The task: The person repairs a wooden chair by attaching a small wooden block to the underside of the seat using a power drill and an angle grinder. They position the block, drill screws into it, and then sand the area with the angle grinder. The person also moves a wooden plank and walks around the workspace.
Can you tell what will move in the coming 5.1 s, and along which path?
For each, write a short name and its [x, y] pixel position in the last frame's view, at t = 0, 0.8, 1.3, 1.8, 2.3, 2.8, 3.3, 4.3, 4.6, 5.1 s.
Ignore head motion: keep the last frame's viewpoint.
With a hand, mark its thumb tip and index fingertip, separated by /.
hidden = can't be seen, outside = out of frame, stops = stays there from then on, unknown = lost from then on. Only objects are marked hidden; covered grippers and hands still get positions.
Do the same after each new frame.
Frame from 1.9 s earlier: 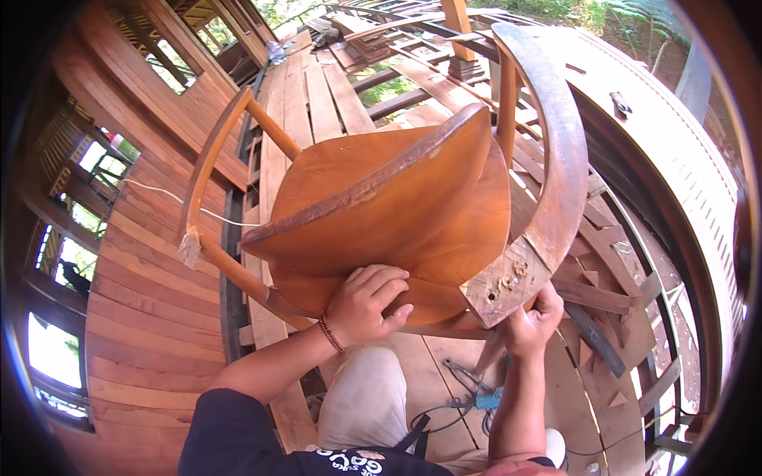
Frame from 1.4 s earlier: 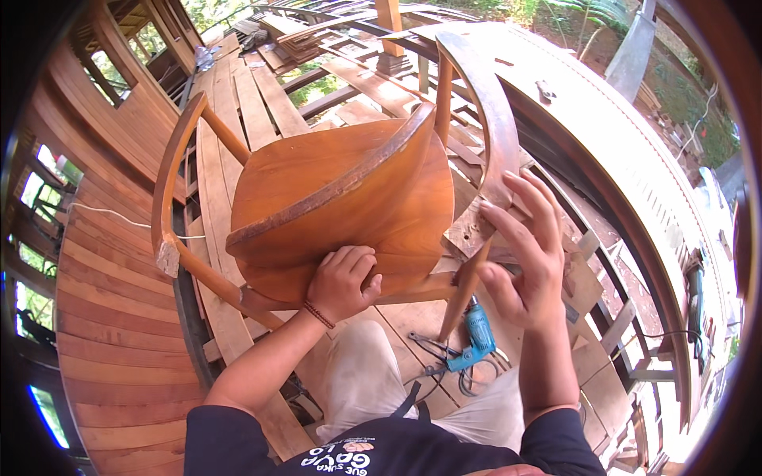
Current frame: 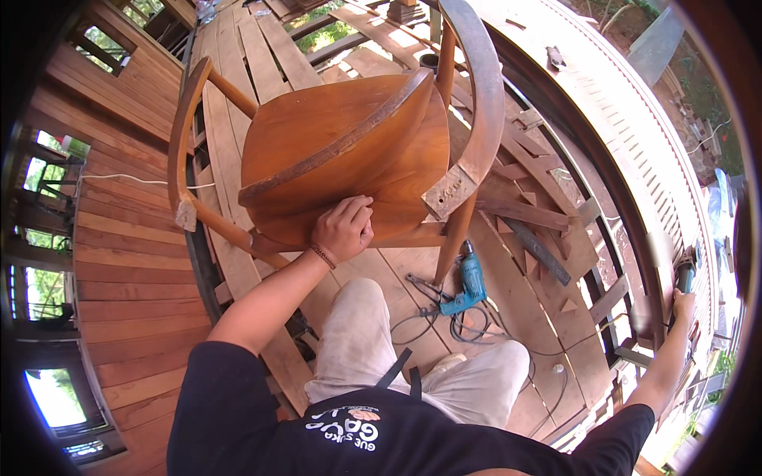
angle grinder: [686, 274] [557, 384] [590, 303] [541, 350] [522, 359] [426, 304] [414, 274] [420, 240] [426, 225] hidden
left hand: [365, 218]/[367, 212] [544, 411]/[541, 387] [506, 415]/[495, 331] [453, 448]/[437, 392] [414, 444]/[436, 411] [375, 422]/[384, 377] [370, 411]/[379, 371] [378, 408]/[384, 365] [387, 405]/[391, 364] [495, 468]/[517, 436]
right hand: [676, 289]/[685, 296] [495, 429]/[514, 390] [543, 315]/[550, 310] [526, 338]/[505, 347] [511, 327]/[495, 325] [387, 312]/[401, 324] [383, 292]/[393, 302] [390, 285]/[399, 300] [396, 275]/[407, 289] [584, 392]/[545, 324]

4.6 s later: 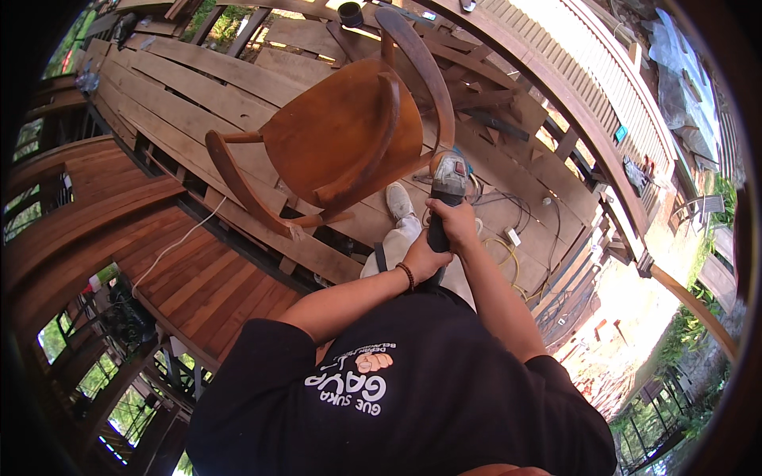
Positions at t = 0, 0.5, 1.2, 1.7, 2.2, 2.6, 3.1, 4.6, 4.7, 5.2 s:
angle grinder: [446, 196] [544, 205] [620, 130] [612, 129] [618, 150] [611, 167] hidden hidden hidden hidden
left hand: [452, 256]/[443, 239] [500, 259]/[507, 247] [404, 329]/[400, 332] [440, 332]/[442, 331] [466, 330]/[466, 331] [440, 349]/[445, 347] [427, 355]/[432, 354] [275, 389]/[279, 392] stops
right hand: [431, 202]/[436, 205] [513, 224]/[496, 202] [599, 140]/[607, 145] [598, 138]/[608, 137] [594, 178]/[601, 170] [548, 194]/[549, 188] [475, 209]/[479, 208] [185, 326]/[180, 319] stops

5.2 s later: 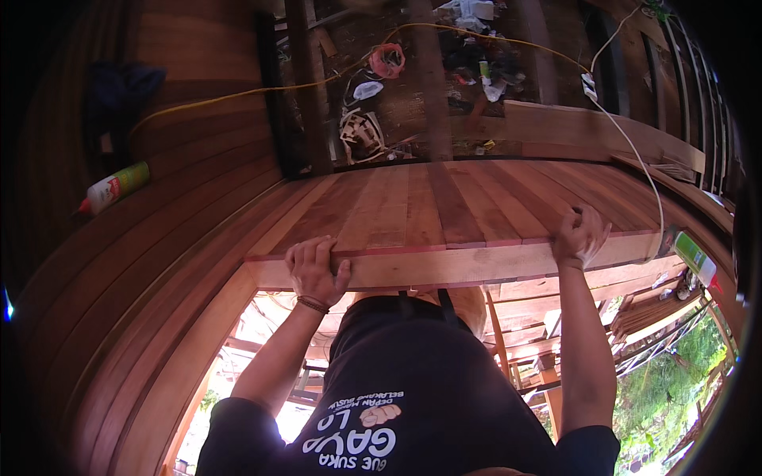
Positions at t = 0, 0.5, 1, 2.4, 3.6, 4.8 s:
left hand: [347, 260]/[334, 241] [348, 263]/[334, 241] [346, 262]/[333, 241] [344, 260]/[330, 239] [341, 260]/[329, 240] [335, 249]/[322, 228]

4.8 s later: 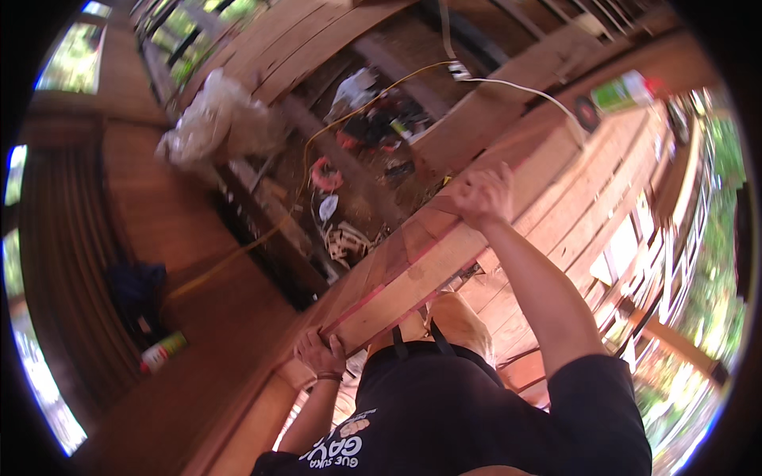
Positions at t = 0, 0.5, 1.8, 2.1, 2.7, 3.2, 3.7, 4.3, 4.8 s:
teal power drill: hidden [459, 398] [459, 398] [466, 393] [464, 411] [459, 420] [455, 408] [448, 403] [447, 403]
thin metal drill bit: hidden hidden hidden [486, 387] [488, 401] [482, 409] [483, 403] [477, 396] [474, 395]
left hand: [334, 337]/[318, 328] [325, 305]/[308, 297] [445, 408]/[443, 404] [456, 404]/[456, 401] [478, 410]/[473, 408] [476, 414]/[471, 416] [474, 410]/[471, 409] [466, 404]/[464, 404] [464, 402]/[462, 402]
right hand: [461, 185]/[468, 185] [433, 364]/[436, 363] [437, 421]/[434, 418] [460, 394]/[467, 397] [460, 414]/[475, 415] [444, 428]/[457, 417] [437, 414]/[447, 413] [432, 409]/[449, 408] [431, 408]/[440, 409]

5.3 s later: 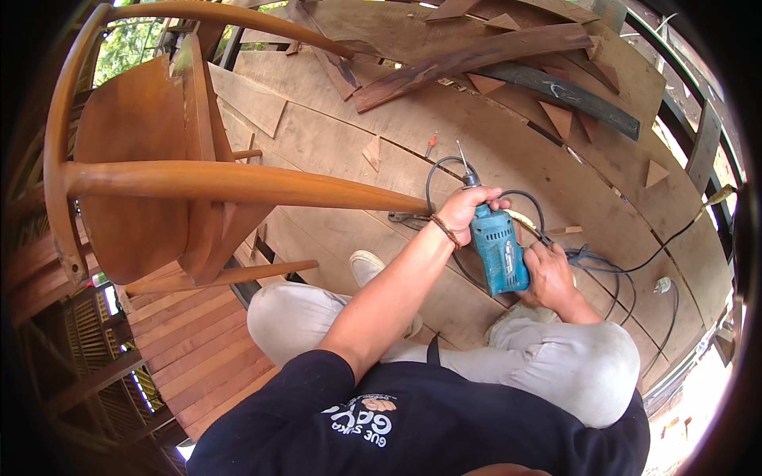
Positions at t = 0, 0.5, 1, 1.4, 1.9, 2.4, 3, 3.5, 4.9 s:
teal power drill: [497, 246] [498, 250] [508, 253] [505, 253] [501, 239] [552, 185] [569, 198] [570, 205] [514, 237]
orange screwdriver bit: [431, 143] [431, 143] [431, 143] [431, 143] [431, 143] [445, 133] [470, 116] [465, 111] [425, 97]
left hand: [496, 188]/[491, 199] [494, 191]/[490, 204] [504, 194]/[500, 200] [479, 200]/[475, 202] [491, 182]/[485, 190] [441, 138]/[428, 137] [458, 110]/[460, 111] [460, 110]/[461, 108] [444, 72]/[464, 112]
right hand: [522, 286]/[530, 264] [521, 286]/[528, 265] [520, 297]/[525, 257] [511, 297]/[521, 263] [551, 282]/[570, 239] [564, 249]/[561, 189] [589, 258]/[561, 204] [589, 263]/[562, 204] [533, 250]/[556, 200]

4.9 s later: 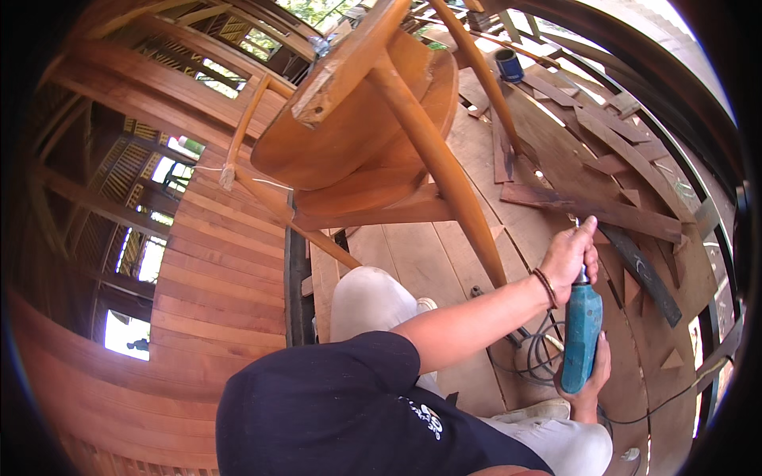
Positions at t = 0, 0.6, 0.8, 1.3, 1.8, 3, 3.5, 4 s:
teal power drill: [581, 331] [582, 333] [582, 327] [591, 298] [516, 216] [424, 234] [415, 224] [413, 219]
orange screwdriver bit: [576, 223] [584, 218] [580, 209] [567, 177] [415, 65] [329, 150] [320, 143] [318, 142]
left hand: [592, 215]/[587, 245] [598, 212]/[589, 243] [598, 208]/[590, 235] [604, 219]/[599, 233] [474, 84]/[491, 116] [387, 174]/[409, 173] [386, 172]/[398, 166] [377, 171]/[392, 164]
right hand: [569, 364]/[605, 333] [561, 356]/[603, 335] [573, 348]/[601, 330] [595, 326]/[608, 312] [555, 253]/[568, 212] [460, 288]/[429, 245] [457, 269]/[415, 237] [454, 270]/[413, 227]

